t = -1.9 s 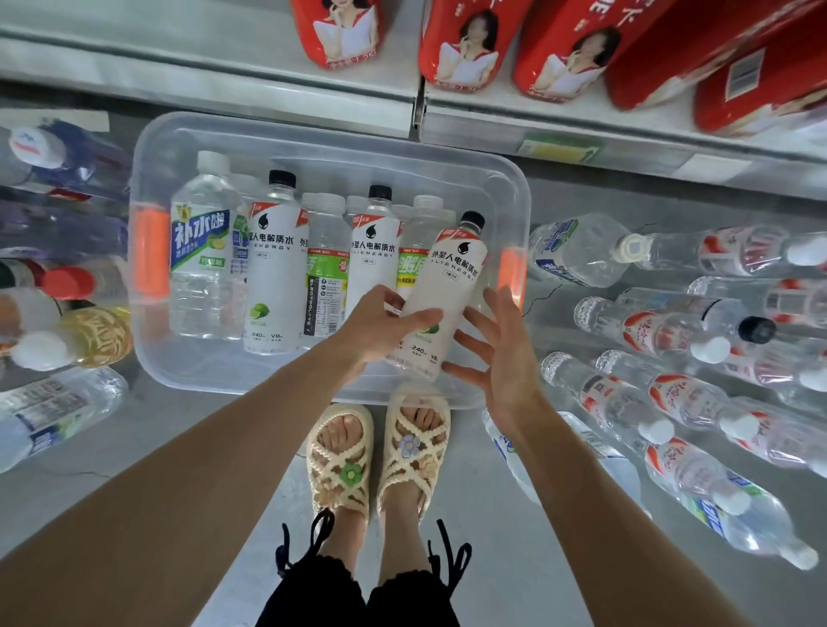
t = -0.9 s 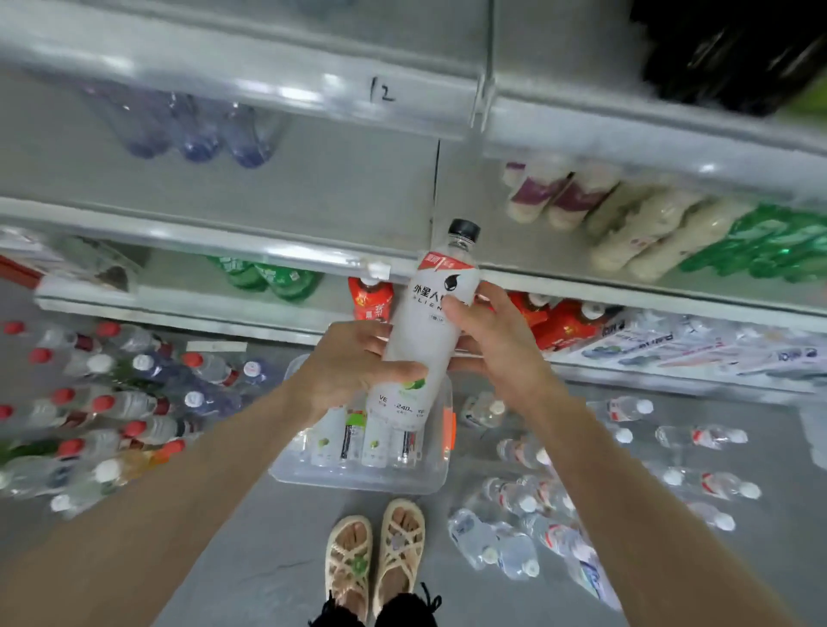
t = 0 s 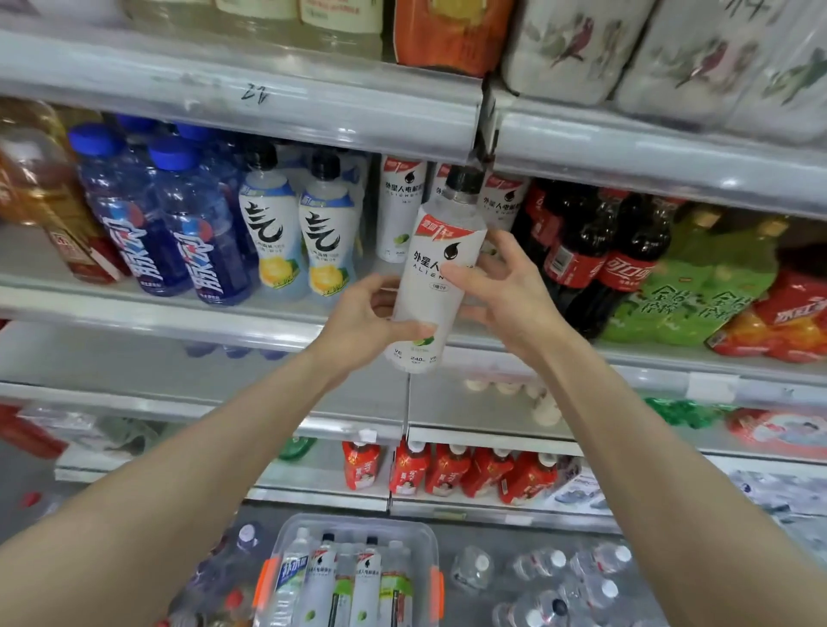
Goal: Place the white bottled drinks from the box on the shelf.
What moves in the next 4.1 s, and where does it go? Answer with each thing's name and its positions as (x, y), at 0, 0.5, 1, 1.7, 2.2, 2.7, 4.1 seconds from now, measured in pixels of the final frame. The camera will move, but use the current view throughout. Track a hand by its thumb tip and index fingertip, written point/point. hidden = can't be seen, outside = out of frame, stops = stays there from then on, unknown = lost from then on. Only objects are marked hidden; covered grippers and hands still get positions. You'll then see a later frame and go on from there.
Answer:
white bottle with black cap: (437, 271) (424, 236) (403, 238) (397, 224) (397, 216) (400, 215) (394, 284)
left hand: (435, 330)/(414, 283) (424, 282)/(406, 245) (390, 282)/(381, 246) (381, 253)/(378, 243) (380, 241)/(384, 239) (378, 238)/(385, 240) (396, 399)/(394, 383)
right hand: (440, 271)/(459, 233) (419, 231)/(443, 193) (397, 245)/(417, 207) (430, 232)/(412, 234) (430, 222)/(410, 222) (435, 220)/(416, 221) (436, 402)/(434, 397)

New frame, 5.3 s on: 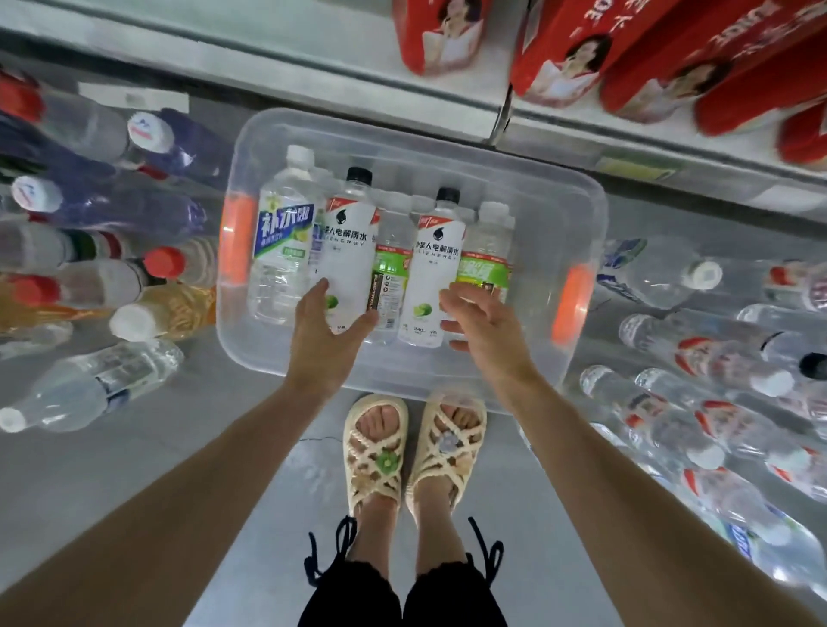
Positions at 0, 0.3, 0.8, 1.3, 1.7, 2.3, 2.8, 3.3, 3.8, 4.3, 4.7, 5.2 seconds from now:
white bottle with black cap: (346, 252) (348, 247) (351, 244) (356, 247) (408, 294) hidden hidden hidden hidden hidden hidden hidden
left hand: (374, 309)/(325, 277) (378, 297)/(332, 278) (371, 290)/(330, 280) (392, 291)/(348, 287) (426, 347)/(408, 331) unknown
right hand: (440, 291)/(444, 285) (442, 282)/(445, 280) (441, 274)/(443, 273) (436, 279)/(438, 276) (454, 239)/(459, 239) unknown

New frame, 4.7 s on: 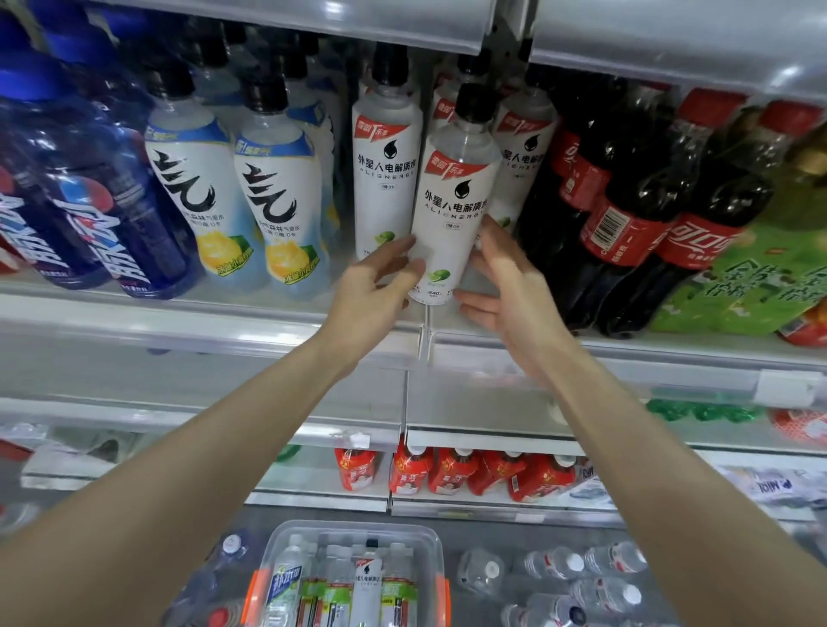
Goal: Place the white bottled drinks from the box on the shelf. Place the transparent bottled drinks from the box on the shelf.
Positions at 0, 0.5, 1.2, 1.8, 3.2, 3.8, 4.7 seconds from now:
white bottle with black cap: (454, 200) (457, 183) (457, 177) (448, 181) stops
left hand: (420, 259)/(417, 233) (422, 221)/(427, 219) (423, 211)/(430, 215) (421, 245)/(429, 247) (343, 611)/(341, 610) (356, 604)/(354, 604) (362, 598)/(358, 588)
right hand: (480, 226)/(474, 210) (496, 206)/(475, 204) (491, 198)/(469, 203) (475, 237)/(465, 236) (380, 598)/(386, 594) (385, 588)/(392, 581) (382, 578)/(390, 569)

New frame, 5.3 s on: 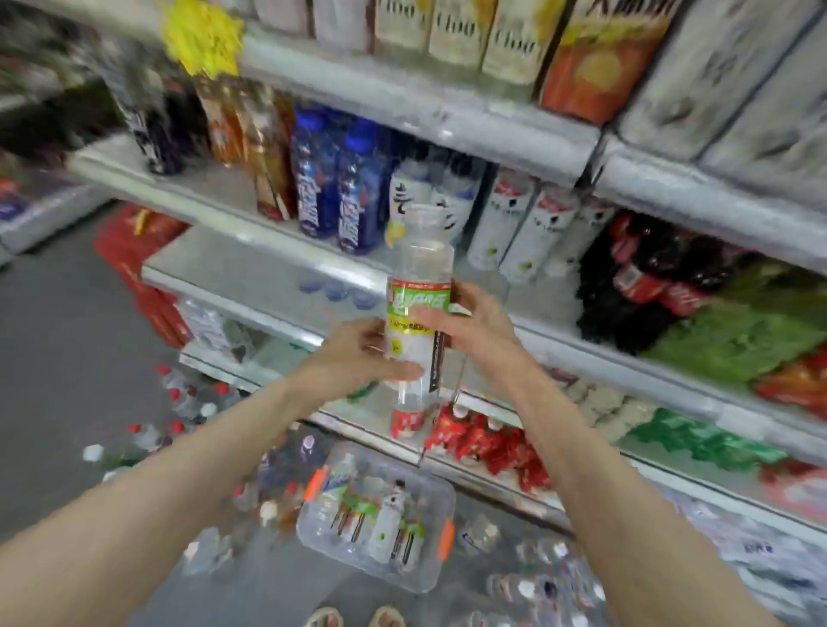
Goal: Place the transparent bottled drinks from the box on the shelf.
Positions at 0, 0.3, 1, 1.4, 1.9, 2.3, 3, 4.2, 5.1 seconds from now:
clear bottle with green and yellow label: (419, 310) outside hidden hidden hidden outside outside outside outside
left hand: (421, 378)/(414, 345) (326, 157)/(308, 110) unknown
right hand: (408, 315)/(420, 293) outside unknown

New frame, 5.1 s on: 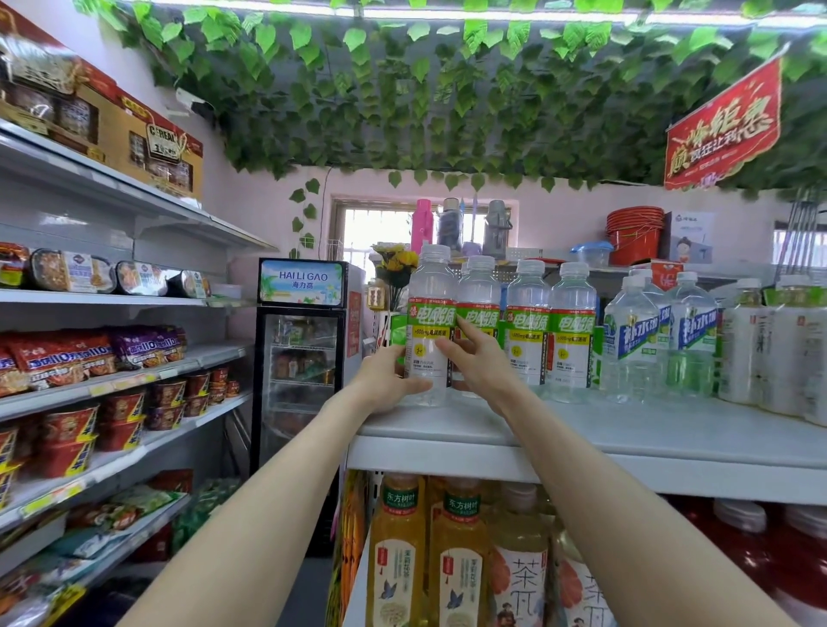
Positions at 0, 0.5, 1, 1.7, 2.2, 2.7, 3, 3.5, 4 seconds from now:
left hand: (431, 381)/(419, 353) (425, 360)/(403, 331) (733, 388)/(632, 342) unknown
right hand: (435, 336)/(455, 311) (466, 316)/(491, 291) (797, 342)/(771, 322) outside outside outside outside outside outside

